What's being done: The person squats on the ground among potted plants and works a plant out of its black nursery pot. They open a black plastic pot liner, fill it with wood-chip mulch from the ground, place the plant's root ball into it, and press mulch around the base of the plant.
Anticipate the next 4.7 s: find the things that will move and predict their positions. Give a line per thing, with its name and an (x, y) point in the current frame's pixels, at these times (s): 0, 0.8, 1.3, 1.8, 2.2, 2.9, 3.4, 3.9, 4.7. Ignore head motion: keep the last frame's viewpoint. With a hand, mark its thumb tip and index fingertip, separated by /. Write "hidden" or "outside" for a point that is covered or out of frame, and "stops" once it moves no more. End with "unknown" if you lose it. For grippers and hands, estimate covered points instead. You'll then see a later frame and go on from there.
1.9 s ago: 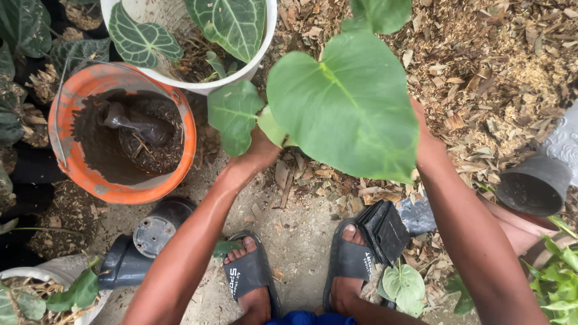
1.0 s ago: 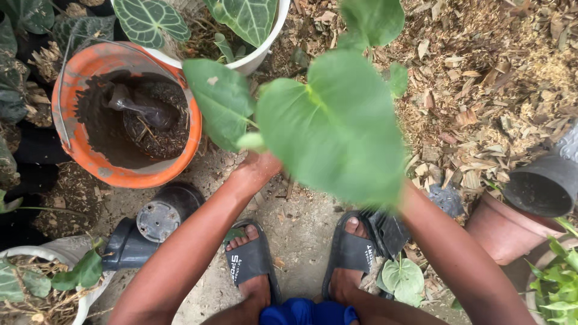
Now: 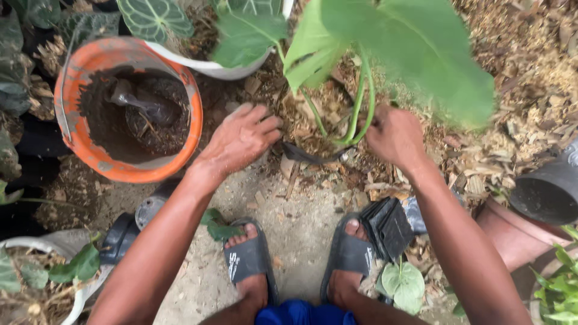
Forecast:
heart-leaf plant in black plastic liner: (323, 116) (323, 110) (321, 115) (326, 118) (343, 109) (305, 107) (303, 103) (308, 106) (330, 117)
left hand: (265, 141)/(269, 136) (267, 147)/(272, 144) (269, 155)/(279, 147) (303, 167)/(290, 139) (352, 147)/(319, 94) (314, 147)/(310, 124) (314, 142)/(307, 116) (321, 145)/(315, 115) (304, 139)/(300, 114)
right hand: (361, 122)/(364, 119) (352, 161)/(352, 160) (282, 178)/(298, 152) (327, 174)/(320, 162) (360, 124)/(369, 104) (394, 131)/(401, 123) (354, 151)/(356, 114) (313, 183)/(335, 166) (340, 135)/(343, 121)

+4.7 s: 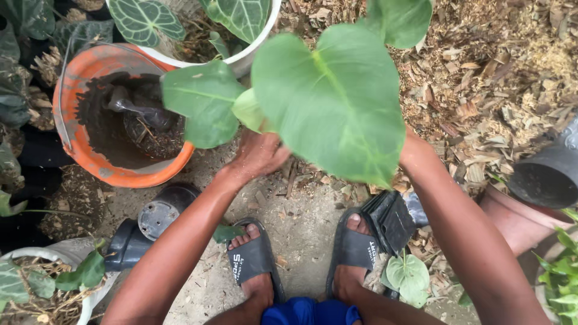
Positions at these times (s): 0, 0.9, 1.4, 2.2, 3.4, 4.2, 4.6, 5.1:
heart-leaf plant in black plastic liner: (325, 113) (317, 94) (303, 104) (313, 102) (281, 132) outside outside outside
left hand: (300, 136)/(296, 111) (275, 111)/(257, 83) (258, 112)/(248, 119) (292, 155)/(287, 134) (268, 174)/(267, 188) outside outside outside
right hand: (336, 130)/(338, 117) (356, 119)/(365, 104) (340, 118)/(349, 92) (335, 129)/(337, 110) (356, 112)/(357, 111) outside outside outside

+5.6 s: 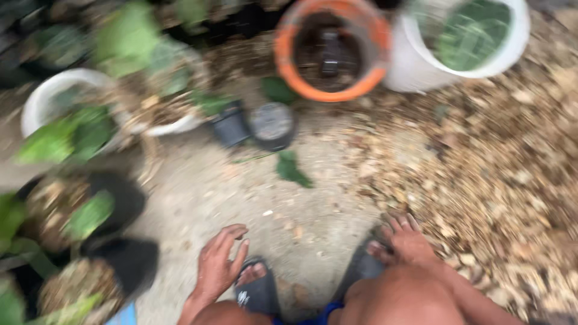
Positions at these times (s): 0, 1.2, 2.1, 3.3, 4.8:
black plastic pot liner: hidden (458, 304) (484, 227) (358, 134) hidden
left hand: (246, 243)/(244, 231) (398, 259)/(423, 252) (463, 184)/(474, 180) (344, 107)/(363, 98) unknown
right hand: (381, 256)/(379, 227) outside (529, 291)/(549, 299) (352, 216)/(356, 190) (493, 168)/(512, 187)

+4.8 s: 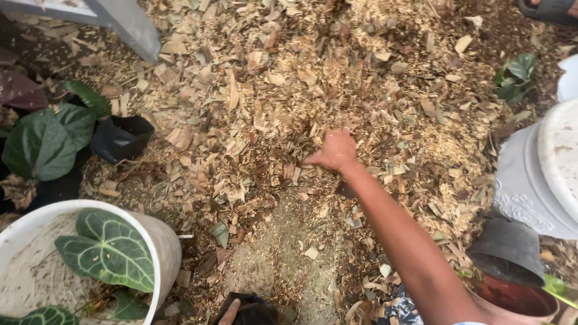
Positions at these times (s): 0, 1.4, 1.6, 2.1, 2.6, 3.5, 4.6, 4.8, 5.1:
black plastic pot liner: hidden (287, 275) (277, 277) (285, 292) (289, 285) (289, 258) (291, 255) (290, 253) (290, 246)
handful of wood-chip mulch: hidden hidden hidden hidden hidden hidden (296, 144) (321, 168) (355, 223)
right hand: (304, 164)/(330, 153) (327, 267)/(349, 219) (300, 285)/(301, 250) (276, 283)/(300, 234) (285, 284)/(282, 263) (285, 266)/(278, 253) (309, 177)/(295, 155) (330, 180)/(316, 161) (347, 248)/(325, 213)

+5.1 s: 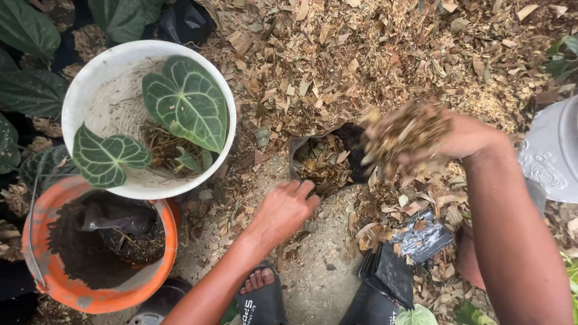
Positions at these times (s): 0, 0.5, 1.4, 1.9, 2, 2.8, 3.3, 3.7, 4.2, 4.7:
black plastic pot liner: (327, 161) (305, 166) (335, 141) (335, 145) (334, 144) (318, 158) (334, 156) (338, 166) (343, 163) (333, 149)
handful of wood-chip mulch: (404, 137) (334, 149) hidden hidden hidden hidden hidden hidden hidden hidden
left hand: (301, 206)/(306, 204) (273, 196)/(280, 190) (305, 171)/(301, 163) (314, 203)/(307, 188) (317, 209)/(311, 192) (304, 193)/(309, 186) (294, 193)/(292, 192) (307, 190)/(309, 190) (316, 171)/(318, 174) (297, 180)/(290, 178)
right hand: (392, 157)/(374, 129) (330, 166)/(322, 150) (324, 155)/(312, 141) (323, 148)/(321, 140) (321, 152)/(318, 143) (315, 177)/(308, 172) (310, 180)/(317, 177) (332, 168)/(337, 161) (308, 173)/(306, 161) (310, 176)/(309, 175)

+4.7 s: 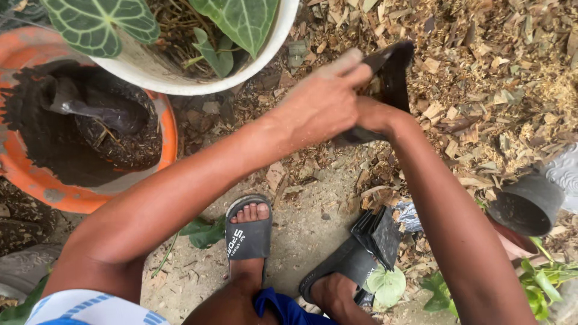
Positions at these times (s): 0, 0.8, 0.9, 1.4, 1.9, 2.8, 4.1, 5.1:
black plastic pot liner: (377, 93) (366, 105) (363, 106) (365, 113) (365, 113) (361, 100) hidden (404, 139)
left hand: (328, 118)/(319, 113) (336, 137)/(334, 134) (336, 139)/(334, 137) (323, 151)/(329, 152) (310, 147)/(341, 130) (288, 145)/(303, 133) (351, 243)/(362, 235) (408, 291)/(437, 231)
right hand: (335, 118)/(331, 117) (345, 129)/(346, 120) (342, 133)/(342, 125) (403, 83)/(430, 47) (453, 118)/(451, 94) (329, 130)/(330, 102) outside outside

